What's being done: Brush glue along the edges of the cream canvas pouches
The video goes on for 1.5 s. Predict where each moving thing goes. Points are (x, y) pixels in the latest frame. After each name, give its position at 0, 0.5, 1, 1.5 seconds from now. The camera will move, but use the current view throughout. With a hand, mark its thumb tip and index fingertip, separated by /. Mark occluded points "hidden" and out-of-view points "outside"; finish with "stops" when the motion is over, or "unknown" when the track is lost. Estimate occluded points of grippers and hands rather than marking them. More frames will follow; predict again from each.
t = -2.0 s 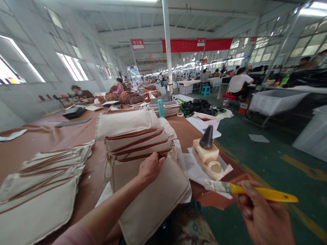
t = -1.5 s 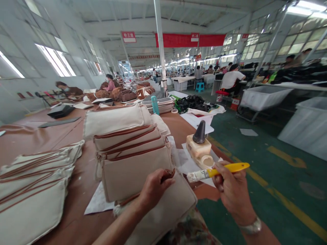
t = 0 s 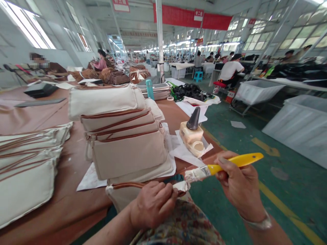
yellow-handled glue brush: (222, 167) (236, 183) (210, 192) (238, 186)
cream canvas pouch with brown zipper: (141, 199) (141, 193) (142, 190) (151, 186)
left hand: (175, 201)/(179, 195) (171, 190)/(173, 186) (172, 186)/(172, 186) (170, 175)/(167, 170)
right hand: (220, 158)/(219, 163) (224, 177)/(224, 183) (203, 189)/(206, 199) (231, 178)/(232, 179)

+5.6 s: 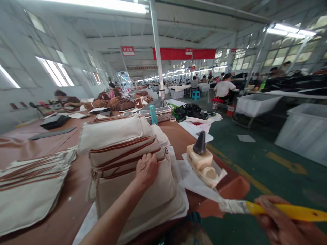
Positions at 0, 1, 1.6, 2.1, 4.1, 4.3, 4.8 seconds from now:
yellow-handled glue brush: hidden (233, 186) (231, 185) (219, 183) (282, 199) (226, 197) (212, 183)
cream canvas pouch with brown zipper: (137, 191) (133, 203) (145, 205) (157, 223) (147, 235) (140, 208) (142, 209)
left hand: (158, 162)/(154, 162) (160, 171)/(160, 175) (165, 182)/(165, 188) (170, 190)/(172, 195) (139, 211)/(141, 214) (124, 187)/(131, 191) (160, 171)/(157, 170)

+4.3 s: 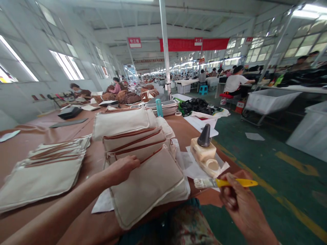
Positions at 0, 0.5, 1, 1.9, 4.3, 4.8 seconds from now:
yellow-handled glue brush: (225, 183) (213, 171) (204, 165) (219, 164) hidden hidden
cream canvas pouch with brown zipper: (147, 187) (148, 190) (160, 208) (150, 199) (16, 192) (41, 185)
cream canvas pouch with brown zipper: (135, 156) (135, 156) (135, 156) (135, 156) (135, 156) (129, 161)
left hand: (133, 169)/(139, 173) (164, 159)/(162, 158) (172, 176)/(176, 176) (180, 201)/(179, 199) (51, 147)/(51, 140) (152, 149)/(148, 148)
right hand: (227, 178)/(225, 181) (212, 167)/(215, 172) (201, 157)/(204, 163) (216, 156)/(218, 162) unknown

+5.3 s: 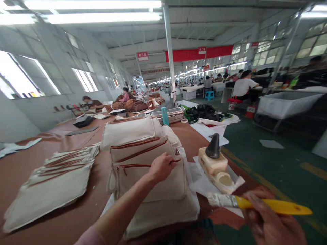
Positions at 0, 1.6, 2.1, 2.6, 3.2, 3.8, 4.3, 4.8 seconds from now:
yellow-handled glue brush: (253, 204) (267, 223) (273, 215) (277, 209) (242, 201) (241, 205) (215, 191) (234, 194)
cream canvas pouch with brown zipper: (151, 181) (158, 209) (200, 228) (159, 225) (161, 228) (159, 230) (165, 244) (167, 244)
left hand: (176, 163)/(173, 165) (188, 244)/(191, 238) (209, 206)/(201, 195) (165, 182)/(161, 183) (191, 201)/(195, 204) (183, 199)/(182, 203) (187, 218)/(194, 221) (189, 222)/(183, 221)
right hand: (250, 192)/(252, 197) (249, 209)/(249, 214) unknown

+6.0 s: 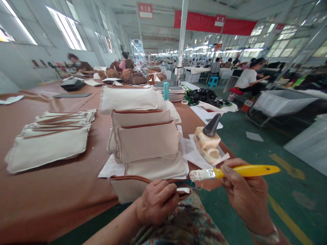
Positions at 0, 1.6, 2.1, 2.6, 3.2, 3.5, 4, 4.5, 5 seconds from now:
yellow-handled glue brush: (231, 173) hidden hidden hidden (225, 151) (232, 162) (248, 162) (219, 147) (237, 151)
cream canvas pouch with brown zipper: (143, 191) outside (66, 139) stops
cream canvas pouch with brown zipper: (148, 142) (148, 142) (148, 142) (152, 143) (148, 159) (154, 153) (150, 158) (154, 159) (158, 161)
left hand: (176, 195)/(177, 197) (107, 183)/(95, 181) (97, 117)/(99, 112) (168, 129)/(164, 129) (160, 143)/(165, 146) (162, 143)/(166, 146) (175, 143)/(177, 145) (178, 151)/(179, 156) (182, 163)/(185, 163)

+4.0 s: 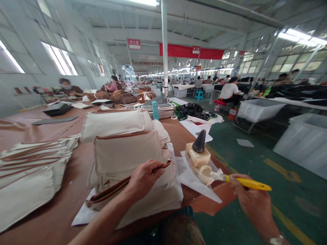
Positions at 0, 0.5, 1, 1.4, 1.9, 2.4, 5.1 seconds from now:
yellow-handled glue brush: (239, 182) (206, 171) (223, 174) (223, 182) (300, 190) (254, 197) hidden
cream canvas pouch with brown zipper: (135, 194) (139, 195) (144, 197) (145, 201) (189, 219) (137, 209) outside
left hand: (163, 170)/(165, 171) (166, 180)/(168, 185) (171, 196)/(174, 195) (170, 199)/(171, 202) (185, 183)/(186, 195) (153, 182)/(145, 186) (21, 164)/(18, 161)
right hand: (231, 178)/(229, 178) (201, 169)/(200, 170) (214, 170)/(213, 172) (213, 178)/(213, 181) (294, 182)/(294, 190) (253, 188)/(258, 199) unknown

